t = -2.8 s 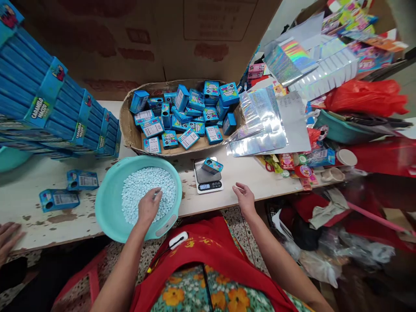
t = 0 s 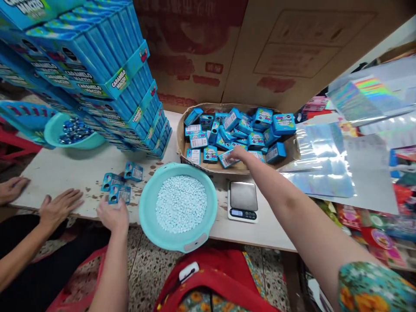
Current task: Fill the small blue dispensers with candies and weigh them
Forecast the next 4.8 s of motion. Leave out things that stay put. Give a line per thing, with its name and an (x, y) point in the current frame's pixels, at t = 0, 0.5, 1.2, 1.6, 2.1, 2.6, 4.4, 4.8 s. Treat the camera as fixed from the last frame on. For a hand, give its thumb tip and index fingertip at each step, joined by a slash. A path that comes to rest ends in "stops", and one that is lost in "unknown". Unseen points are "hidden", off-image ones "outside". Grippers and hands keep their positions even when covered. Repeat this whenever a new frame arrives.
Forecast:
small blue candy dispenser: (228, 159) (241, 154) (210, 202) (211, 203) (197, 208) (192, 195) (213, 201) (197, 200)
left hand: (123, 196)/(108, 193) (191, 180)/(187, 178) (190, 207)/(189, 202) (177, 206)/(178, 199) (185, 217)/(197, 204) (192, 208)/(191, 189) (177, 197)/(179, 200) (173, 179)/(176, 186)
right hand: (224, 145)/(232, 144) (241, 157)/(246, 151) (211, 202)/(217, 194) (218, 196)/(216, 192) (198, 197)/(195, 199) (198, 209)/(207, 189) (205, 209)/(213, 198) (194, 209)/(198, 197)

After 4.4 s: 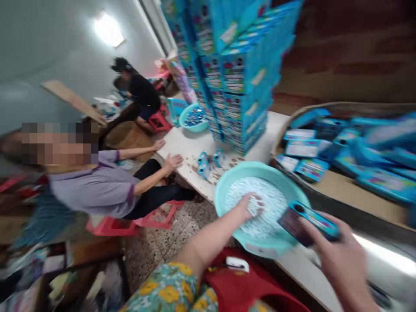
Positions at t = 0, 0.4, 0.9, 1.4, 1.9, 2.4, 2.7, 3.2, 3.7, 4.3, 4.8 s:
small blue candy dispenser: (308, 224) (293, 212) (280, 205) (276, 201) (276, 201) (313, 212) (303, 205) (284, 205) (272, 209) (276, 210) (279, 208)
left hand: (259, 193)/(260, 197) (271, 173)/(270, 181) (274, 172)/(271, 172) (268, 168)/(269, 172) (265, 171)/(267, 174) (262, 193)/(261, 192) (280, 236)/(278, 229) (259, 205)/(253, 207) (258, 176)/(258, 182) (265, 176)/(264, 184) (267, 175)/(268, 181)
right hand: (305, 221)/(317, 218) (285, 213)/(293, 205) (271, 205)/(277, 198) (266, 201)/(275, 194) (266, 202)/(274, 195) (303, 216)/(315, 206) (296, 207)/(307, 204) (278, 207)/(287, 201) (263, 211)/(270, 204) (266, 208)/(274, 202) (269, 208)/(279, 202)

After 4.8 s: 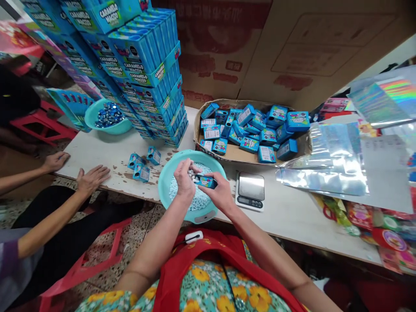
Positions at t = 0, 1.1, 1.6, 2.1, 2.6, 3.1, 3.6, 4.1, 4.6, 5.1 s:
small blue candy dispenser: (205, 181) (213, 185) (206, 185) (202, 185) (204, 185) (213, 183) (259, 179) stops
small blue candy dispenser: (220, 146) (220, 146) (220, 146) (220, 146) (220, 146) (220, 146) (220, 146) (226, 147) (229, 145) (221, 171)
left hand: (190, 159)/(193, 164) (206, 204)/(200, 194) (190, 172)/(190, 175) (190, 161)/(189, 169) (194, 168)/(194, 170) (195, 175)/(197, 172) (229, 143)/(221, 140) (233, 155)/(226, 143) (240, 154)/(229, 141) (215, 164)/(222, 168)
right hand: (199, 185)/(204, 177) (211, 186)/(216, 179) (204, 187)/(207, 180) (198, 189)/(202, 181) (204, 188)/(207, 180) (215, 186)/(219, 179) (262, 179)/(266, 175) (282, 182)/(286, 179) (291, 193)/(295, 190) (250, 191)/(255, 182)

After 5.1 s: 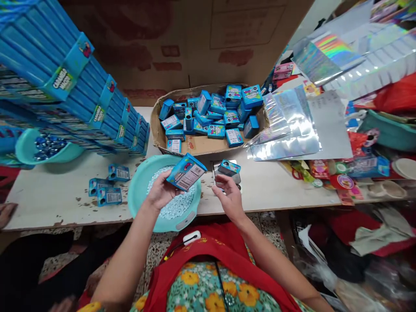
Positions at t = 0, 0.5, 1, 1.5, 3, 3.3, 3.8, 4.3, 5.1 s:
small blue candy dispenser: (229, 168) (229, 168) (229, 168) (196, 175) hidden (121, 188) (117, 192) stops
small blue candy dispenser: (187, 172) (259, 180) (265, 183) (265, 183) (262, 182) (268, 182) (205, 183) (204, 210) (202, 221)
left hand: (172, 171)/(182, 172) (189, 176)/(190, 178) (187, 182)/(186, 183) (161, 168)/(173, 165) unknown
right hand: (213, 188)/(217, 176) (261, 189)/(272, 184) (238, 177)/(254, 166) (194, 180)/(193, 170) (247, 180)/(259, 172) (260, 177)/(269, 171) (207, 194)/(214, 181) (199, 200)/(199, 199) (196, 210)/(195, 210)

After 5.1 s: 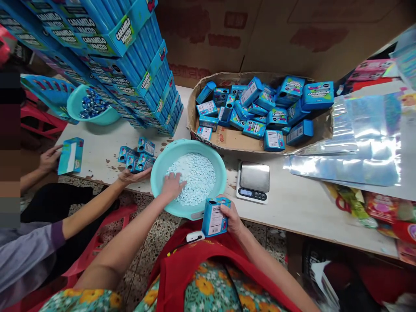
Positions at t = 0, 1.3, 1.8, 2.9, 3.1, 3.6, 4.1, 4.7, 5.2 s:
small blue candy dispenser: (216, 217) (197, 194) (200, 184) (212, 179) (214, 176) (208, 176) (193, 185) (197, 179) (200, 177)
left hand: (187, 183)/(184, 176) (181, 165)/(182, 171) (184, 160)/(185, 168) (188, 165)/(190, 169) (211, 187)/(209, 183) (193, 192)/(187, 195) (176, 162)/(177, 167) (182, 155)/(181, 163) (186, 154)/(185, 160)
right hand: (221, 206)/(218, 205) (193, 195)/(193, 185) (193, 189)/(195, 178) (205, 184)/(210, 173) (209, 178)/(215, 170) (204, 178)/(208, 170) (189, 189)/(191, 179) (193, 185)/(195, 175) (196, 184)/(197, 173)

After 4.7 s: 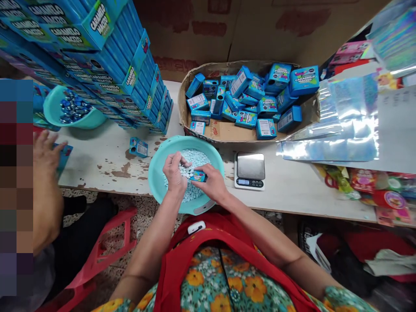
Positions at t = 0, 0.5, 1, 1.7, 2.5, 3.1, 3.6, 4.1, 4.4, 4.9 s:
small blue candy dispenser: (196, 176) (198, 174) (200, 175) (232, 171) (199, 179) (252, 166) (260, 162) stops
small blue candy dispenser: (266, 129) (266, 129) (266, 129) (266, 129) (266, 129) (266, 129) (271, 128) (270, 112) (280, 156) (250, 208)
left hand: (178, 154)/(179, 161) (182, 152)/(182, 158) (186, 149)/(186, 157) (199, 190)/(196, 185) (181, 154)/(182, 166) (199, 159)/(197, 157) (273, 135)/(277, 119) (273, 111)/(276, 103) (287, 158)/(291, 154) (205, 187)/(207, 183)
right hand: (192, 182)/(193, 172) (195, 181)/(196, 170) (197, 181)/(199, 169) (232, 176)/(236, 165) (197, 184)/(195, 174) (255, 168)/(259, 159) (295, 168)/(300, 161) (319, 168)/(319, 163) (281, 168)/(282, 151) (254, 214)/(253, 201)

